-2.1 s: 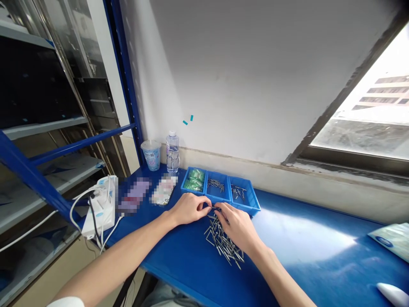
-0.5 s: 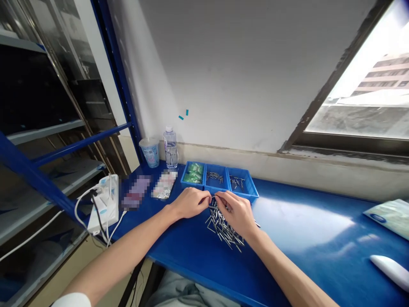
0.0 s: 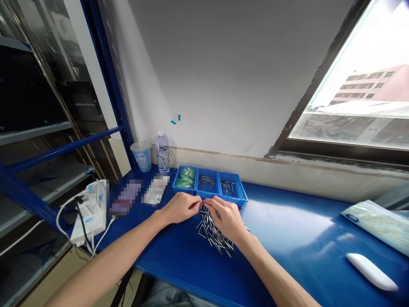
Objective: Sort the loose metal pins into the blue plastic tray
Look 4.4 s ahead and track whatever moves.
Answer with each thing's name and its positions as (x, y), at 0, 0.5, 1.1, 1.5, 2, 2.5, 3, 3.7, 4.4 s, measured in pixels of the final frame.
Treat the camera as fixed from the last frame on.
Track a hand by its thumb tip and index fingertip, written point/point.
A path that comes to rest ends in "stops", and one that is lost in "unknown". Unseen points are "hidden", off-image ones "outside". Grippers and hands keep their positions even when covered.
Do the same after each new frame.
right hand: (207, 204)/(201, 203) (209, 203)/(204, 204) (207, 203)/(204, 205) (207, 204)/(207, 210) (206, 203)/(206, 206) (204, 206)/(203, 205) (204, 206)/(204, 208) stops

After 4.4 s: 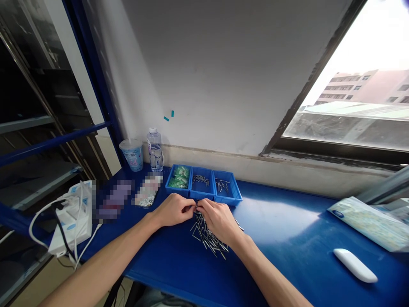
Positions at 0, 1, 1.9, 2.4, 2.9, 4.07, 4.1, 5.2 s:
thin silver metal pin: (196, 206) (197, 205) (226, 180) hidden hidden hidden hidden hidden
left hand: (192, 208)/(190, 215) (193, 209)/(191, 215) (194, 211)/(194, 213) (192, 211)/(192, 213) (195, 205)/(195, 205) (190, 206)/(190, 213) stops
right hand: (200, 205)/(199, 210) (198, 207)/(198, 210) (227, 186)/(223, 183) (196, 213)/(201, 224) (200, 206)/(200, 208) stops

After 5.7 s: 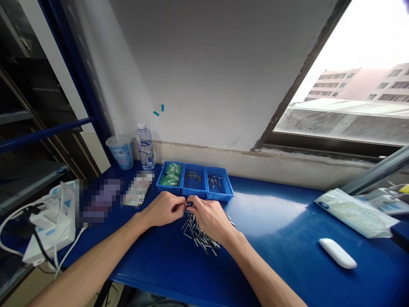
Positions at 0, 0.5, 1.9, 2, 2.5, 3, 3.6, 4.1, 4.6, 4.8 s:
thin silver metal pin: (187, 203) (186, 204) (187, 204) (187, 203) (188, 204) (188, 204) (188, 203) (216, 179) hidden hidden
left hand: (181, 207)/(178, 213) (182, 207)/(178, 214) (183, 207)/(178, 213) (182, 207)/(179, 214) (182, 207)/(180, 215) (182, 207)/(179, 215) (185, 206)/(181, 212) (183, 226)/(181, 226) (181, 212)/(179, 213) (183, 211)/(182, 211)
right hand: (189, 206)/(188, 206) (188, 206)/(190, 209) (188, 206)/(189, 207) (189, 205)/(189, 207) (189, 206)/(192, 213) (189, 205)/(189, 207) (193, 202)/(192, 208) (219, 180)/(217, 179) (192, 204)/(190, 207) (189, 207)/(187, 208)

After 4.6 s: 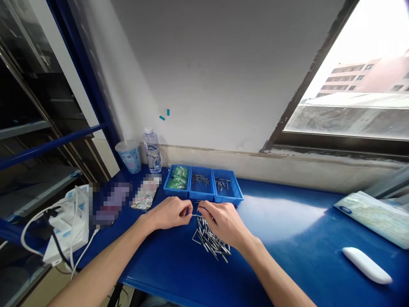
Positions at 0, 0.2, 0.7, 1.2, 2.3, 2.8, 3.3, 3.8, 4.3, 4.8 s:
thin silver metal pin: (196, 215) (196, 209) (196, 206) (198, 205) (197, 205) (197, 207) (198, 207) (238, 192) (199, 205) (199, 203)
left hand: (190, 215)/(188, 216) (191, 214)/(191, 214) (196, 210)/(196, 210) (193, 209)/(195, 212) (192, 209)/(193, 215) (192, 210)/(192, 217) (192, 210)/(192, 217) (195, 214)/(198, 213) (194, 214)/(194, 215) (194, 205)/(197, 207)
right hand: (201, 207)/(199, 210) (198, 210)/(196, 211) (200, 206)/(198, 209) (202, 205)/(199, 208) (197, 211)/(199, 205) (201, 206)/(201, 210) (201, 208)/(200, 209) (242, 193)/(235, 193) (203, 205)/(202, 207) (204, 204)/(200, 205)

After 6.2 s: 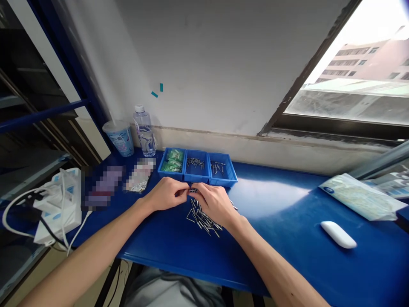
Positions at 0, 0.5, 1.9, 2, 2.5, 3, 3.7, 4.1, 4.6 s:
thin silver metal pin: (190, 189) (190, 193) (190, 194) (190, 194) (208, 179) (203, 182) (197, 187) (196, 187) (194, 191)
left hand: (185, 194)/(184, 201) (184, 193)/(184, 199) (184, 195)/(182, 202) (184, 196)/(183, 202) (188, 193)/(191, 194) (190, 196)/(193, 194) (189, 192)/(190, 192) (186, 191)/(187, 192) (190, 193)/(191, 193)
right hand: (191, 193)/(191, 193) (192, 193)/(191, 193) (192, 194)/(191, 194) (192, 193)/(193, 197) (213, 179)/(208, 181) unknown

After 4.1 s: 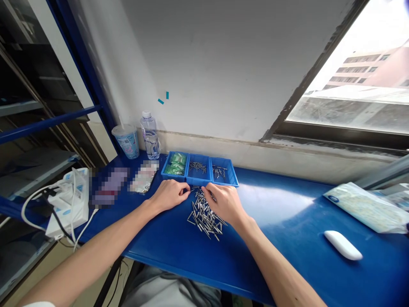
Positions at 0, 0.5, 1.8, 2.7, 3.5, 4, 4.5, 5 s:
thin silver metal pin: (198, 188) (196, 192) (195, 191) (194, 193) stops
left hand: (188, 192)/(190, 193) (192, 194)/(193, 194) (193, 195)/(192, 196) (187, 197)/(185, 203) (188, 196)/(181, 203) (187, 197)/(182, 203) stops
right hand: (204, 188)/(208, 198) (202, 192)/(198, 193) (197, 193)/(198, 193) (199, 194)/(199, 199) (196, 194)/(197, 198) (193, 198)/(194, 192) (197, 193)/(197, 198) (196, 194)/(196, 198)

